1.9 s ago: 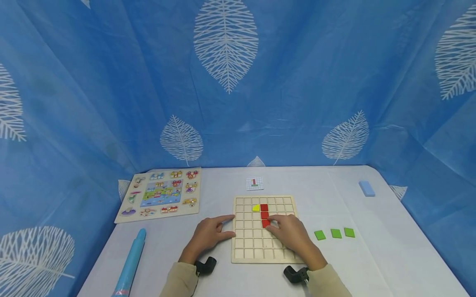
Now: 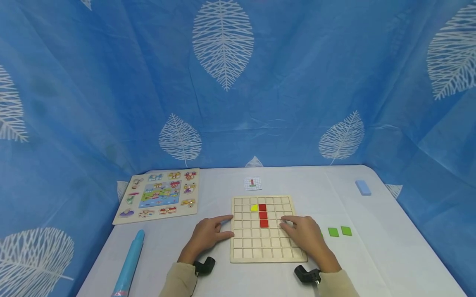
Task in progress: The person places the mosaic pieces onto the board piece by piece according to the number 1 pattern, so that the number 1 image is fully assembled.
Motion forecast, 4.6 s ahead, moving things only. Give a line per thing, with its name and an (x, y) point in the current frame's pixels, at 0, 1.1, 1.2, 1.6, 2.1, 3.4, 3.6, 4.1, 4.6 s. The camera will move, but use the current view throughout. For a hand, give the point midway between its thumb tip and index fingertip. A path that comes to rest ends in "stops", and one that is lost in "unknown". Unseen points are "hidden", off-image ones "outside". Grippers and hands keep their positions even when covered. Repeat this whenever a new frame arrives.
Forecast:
green square mosaic tile: (318, 233) (318, 233) (318, 233) (317, 234) (316, 234) (302, 235) (297, 236) (283, 236) (267, 235)
right hand: (282, 223) (317, 230) (317, 231) (318, 234) (317, 235) (302, 236) (297, 237) (282, 237) (267, 237)

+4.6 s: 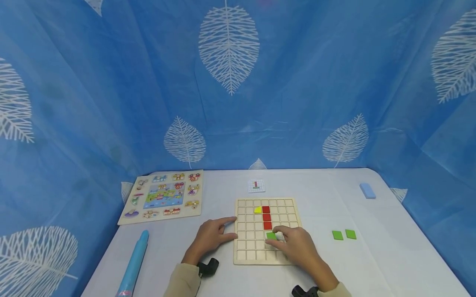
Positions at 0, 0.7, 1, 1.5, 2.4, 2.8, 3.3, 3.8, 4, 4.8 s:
green square mosaic tile: (271, 237) (260, 236) stops
right hand: (271, 239) (260, 238) (259, 236) (259, 236) (260, 236) (263, 236) (270, 234) (288, 232) (295, 232) (327, 232)

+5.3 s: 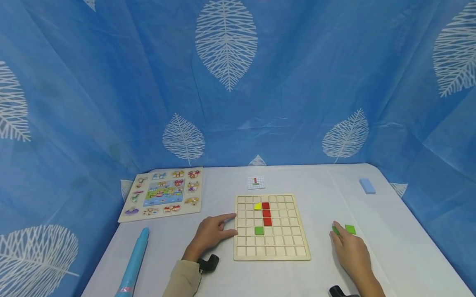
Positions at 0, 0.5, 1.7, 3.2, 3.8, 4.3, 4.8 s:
green square mosaic tile: (336, 230) (336, 230) (334, 230) (318, 226) (309, 229) (301, 228) (286, 229)
right hand: (337, 229) (340, 230) (339, 233) (322, 228) (313, 229) (305, 229) (290, 230)

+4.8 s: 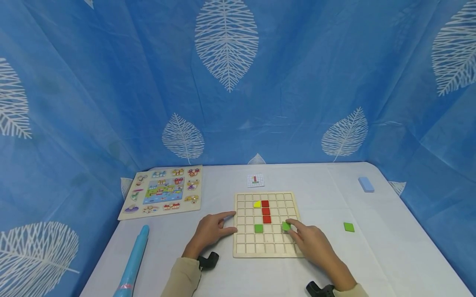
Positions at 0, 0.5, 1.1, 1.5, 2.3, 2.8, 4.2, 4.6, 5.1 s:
green square mosaic tile: (286, 227) (277, 227) (269, 229) stops
right hand: (289, 228) (280, 228) (272, 231) (270, 230) (269, 229) (269, 229) (307, 224) (316, 225) (329, 226)

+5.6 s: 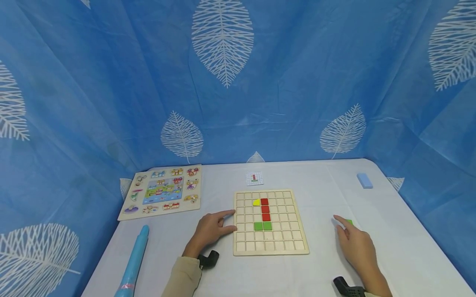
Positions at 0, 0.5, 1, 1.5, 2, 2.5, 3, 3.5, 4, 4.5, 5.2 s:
green square mosaic tile: (349, 222) (349, 222) (348, 224) (349, 223) (347, 224) (343, 224) (335, 216) (314, 218) (302, 220) (292, 224) (282, 225)
right hand: (340, 223) (351, 224) (353, 225) (353, 225) (351, 225) (346, 224) (337, 218) (315, 219) (303, 221) (292, 225) (282, 227)

